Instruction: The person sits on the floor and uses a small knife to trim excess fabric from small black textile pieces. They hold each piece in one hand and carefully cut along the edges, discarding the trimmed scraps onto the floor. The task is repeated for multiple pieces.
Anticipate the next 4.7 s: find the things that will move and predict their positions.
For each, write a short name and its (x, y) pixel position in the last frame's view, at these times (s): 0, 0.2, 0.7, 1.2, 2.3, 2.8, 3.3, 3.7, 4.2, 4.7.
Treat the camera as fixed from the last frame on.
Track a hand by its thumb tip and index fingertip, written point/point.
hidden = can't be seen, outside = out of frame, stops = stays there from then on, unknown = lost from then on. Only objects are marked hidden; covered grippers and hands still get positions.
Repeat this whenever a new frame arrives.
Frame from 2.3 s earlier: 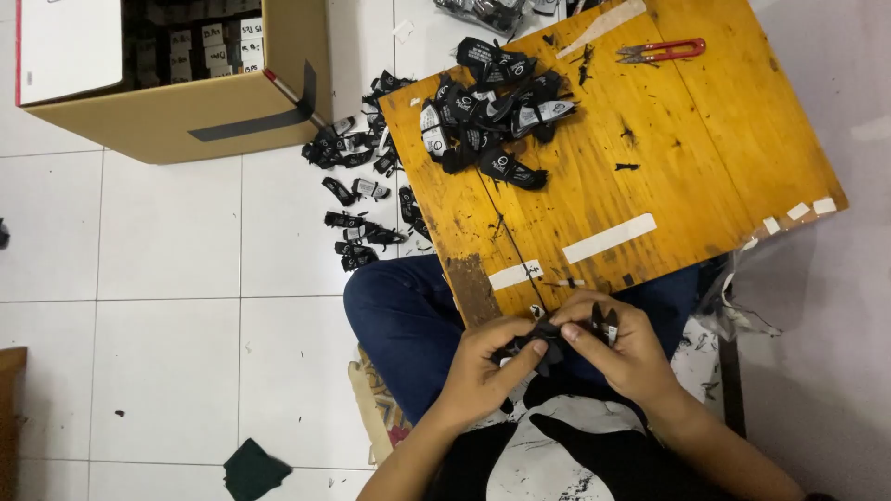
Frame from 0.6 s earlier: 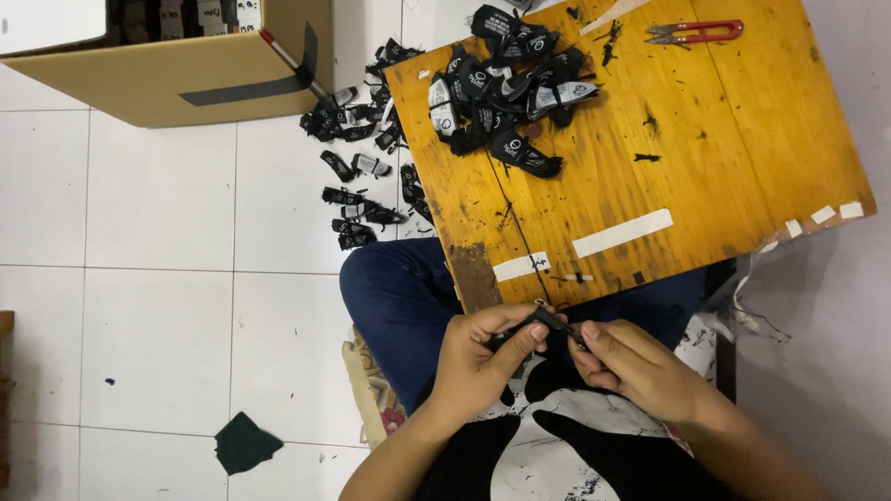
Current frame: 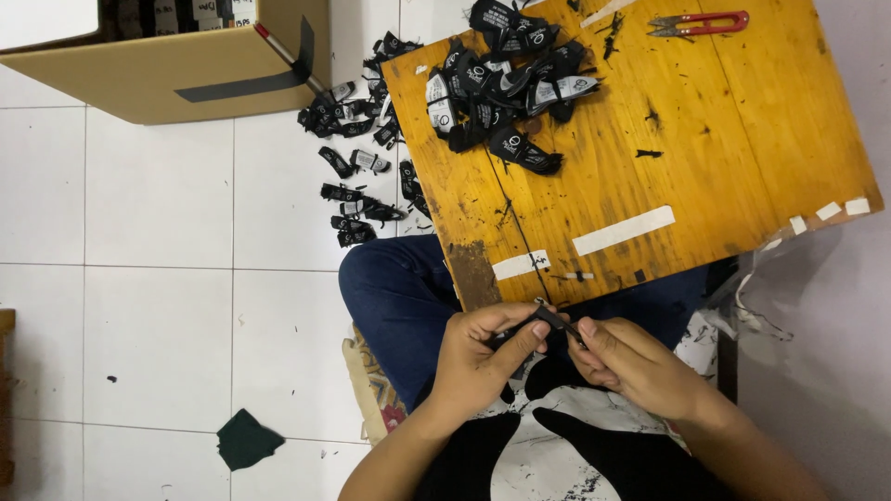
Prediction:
black and white thread snips: (572, 331) (573, 330) (571, 331) (573, 333) (573, 330) (573, 329) (597, 298) (605, 298) (605, 330) (610, 307)
left hand: (548, 330)/(556, 315) (548, 328)/(556, 313) (547, 327)/(556, 313) (548, 330)/(556, 313) (556, 332)/(561, 307) (558, 329)/(563, 308) (548, 320)/(544, 286) (548, 319)/(514, 255) (524, 304)/(515, 258) (561, 330)/(544, 283)
right hand: (580, 323)/(599, 374) (579, 322)/(599, 374) (579, 322)/(595, 373) (579, 320)/(597, 370) (579, 314)/(598, 364) (577, 314)/(597, 364) (615, 306)/(577, 333) (555, 314)/(555, 293) (551, 351)/(555, 333) (566, 319)/(561, 316)

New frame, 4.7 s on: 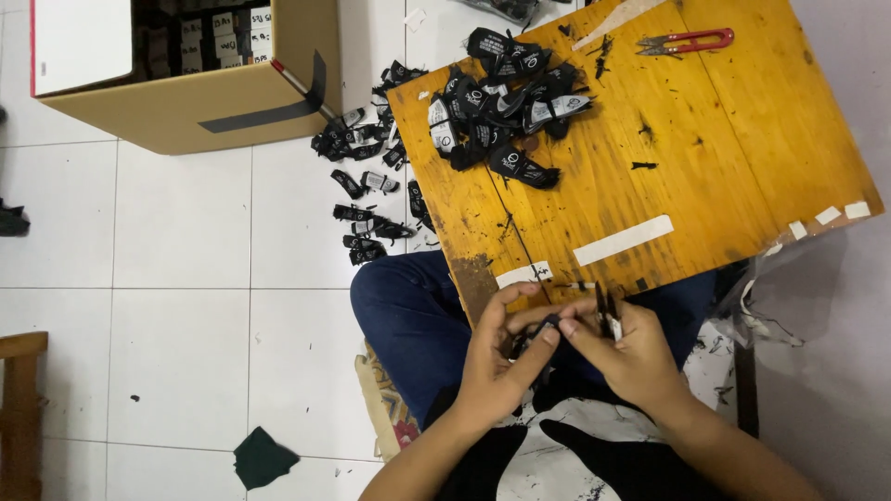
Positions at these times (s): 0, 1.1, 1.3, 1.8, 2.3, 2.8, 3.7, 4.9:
black and white thread snips: (608, 313) (612, 302) (603, 303) (625, 305) (618, 306) (569, 328) (566, 325) (563, 324)
left hand: (558, 334)/(540, 290) (558, 333)/(562, 330) (560, 335)/(563, 336) (553, 331)/(553, 324) (552, 332)/(547, 326) (546, 326)/(542, 323) (549, 326)/(547, 322) (551, 328)/(550, 323)
right hand: (566, 326)/(561, 323) (574, 314)/(568, 321) (572, 314)/(566, 320) (605, 305)/(579, 312) (582, 321)/(578, 323) (581, 324)/(585, 371) (578, 325)/(591, 371) (571, 322)/(586, 369)

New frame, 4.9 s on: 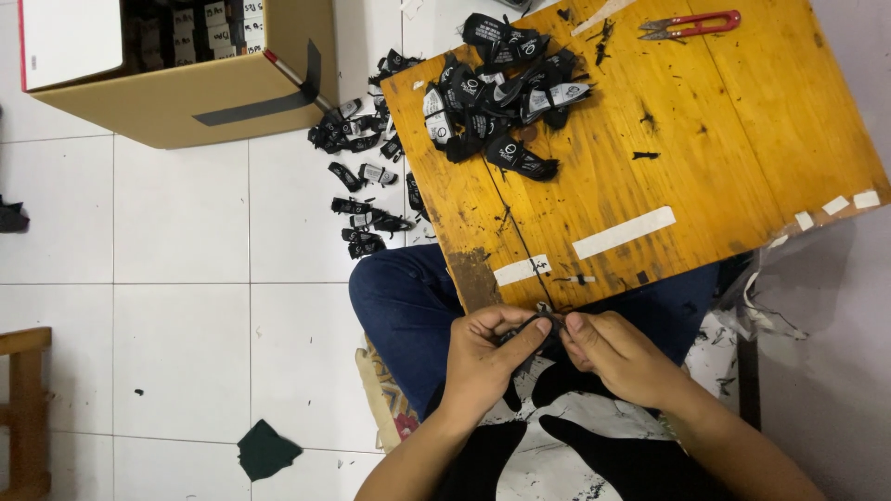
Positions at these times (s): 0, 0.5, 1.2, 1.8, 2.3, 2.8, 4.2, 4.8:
bundle of black fabric labels: (530, 327) (533, 327) (533, 326) (536, 327) (537, 327) (545, 345) (549, 326) (545, 330)
black and white thread snips: (560, 320) (559, 323) (560, 322) (559, 323) (561, 323) (603, 309) (637, 315) (616, 319)
right hand: (568, 318)/(584, 365) (567, 317)/(584, 365) (566, 315)/(586, 365) (568, 315)/(584, 365) (571, 313)/(589, 363) (559, 322)/(568, 327) (583, 318)/(582, 293) (565, 345)/(565, 335)

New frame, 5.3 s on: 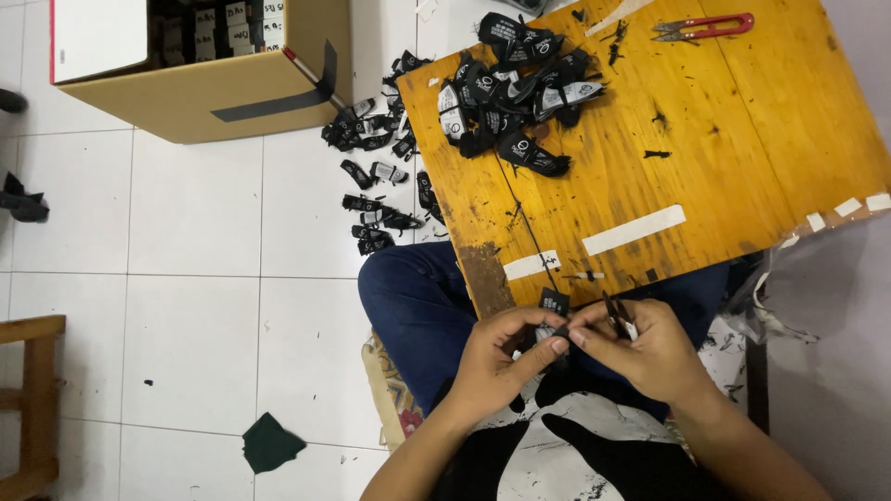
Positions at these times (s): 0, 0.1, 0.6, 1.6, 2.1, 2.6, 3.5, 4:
bundle of black fabric labels: (553, 321) (553, 322) (557, 323) (552, 323) (552, 325) (559, 326) (548, 319) (536, 309)
black and white thread snips: (620, 317) (621, 312) (623, 319) (622, 314) (614, 311) (630, 315) (614, 301) (661, 278)
left hand: (563, 343)/(562, 323) (565, 347)/(564, 322) (568, 343)/(564, 335) (553, 338)/(563, 325) (556, 337)/(564, 336) (558, 330)/(566, 342) (555, 323)/(556, 332) (539, 307)/(543, 323)
right hand: (574, 336)/(568, 335) (576, 330)/(571, 330) (577, 335)/(579, 329) (582, 331)/(574, 331) (581, 317)/(574, 323) (588, 320)/(579, 318) (576, 322)/(570, 326) (613, 289)/(618, 296)

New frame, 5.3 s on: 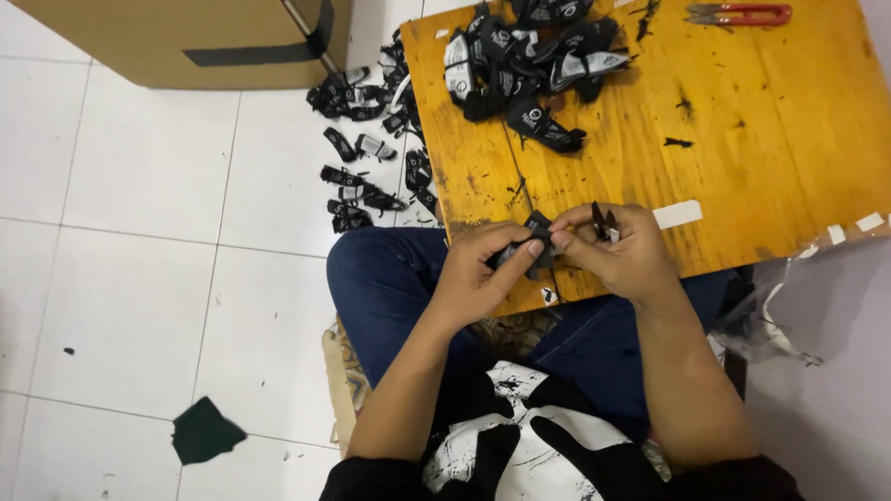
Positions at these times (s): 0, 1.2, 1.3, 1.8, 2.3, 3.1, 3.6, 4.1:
black and white thread snips: (606, 225) (567, 241) stops
left hand: (539, 241)/(547, 248) (542, 239)/(559, 229) (544, 239)/(560, 229) (544, 245)/(561, 235) stops
right hand: (550, 237)/(549, 227) (580, 215)/(578, 275) (580, 213)/(578, 273) (580, 212)/(581, 273) (578, 213)/(586, 274) stops

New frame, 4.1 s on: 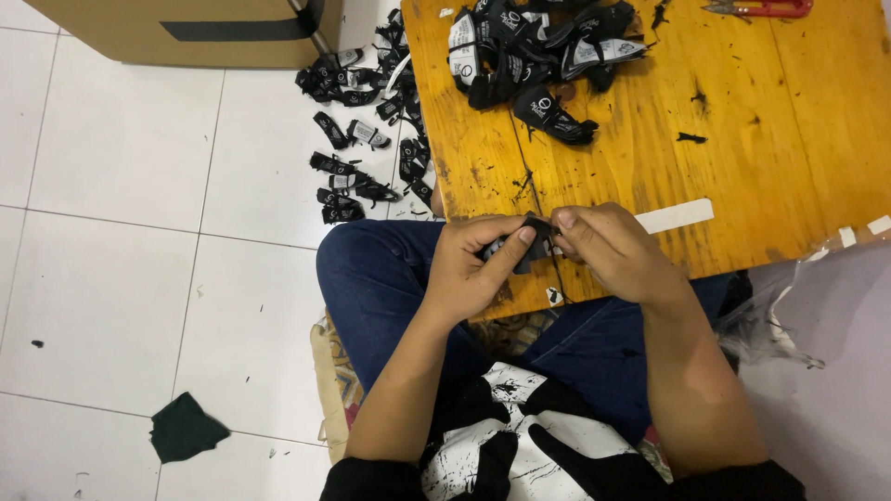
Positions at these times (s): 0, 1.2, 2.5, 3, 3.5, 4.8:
bundle of black fabric labels: (526, 239) (534, 231) (535, 243) (526, 223) (527, 223) (539, 220)
black and white thread snips: (554, 231) (607, 222) (613, 208) (557, 218) (557, 216) (620, 214)
left hand: (528, 228)/(547, 224) (518, 216)/(532, 194) (540, 231)/(548, 234) (523, 214)/(527, 205) (528, 215)/(528, 202) (559, 231)/(531, 181)
right hand: (565, 202)/(575, 260) (558, 237)/(557, 228) (640, 183)/(575, 210) (572, 200)/(551, 252) (574, 195)/(567, 257) (565, 227)/(569, 216)

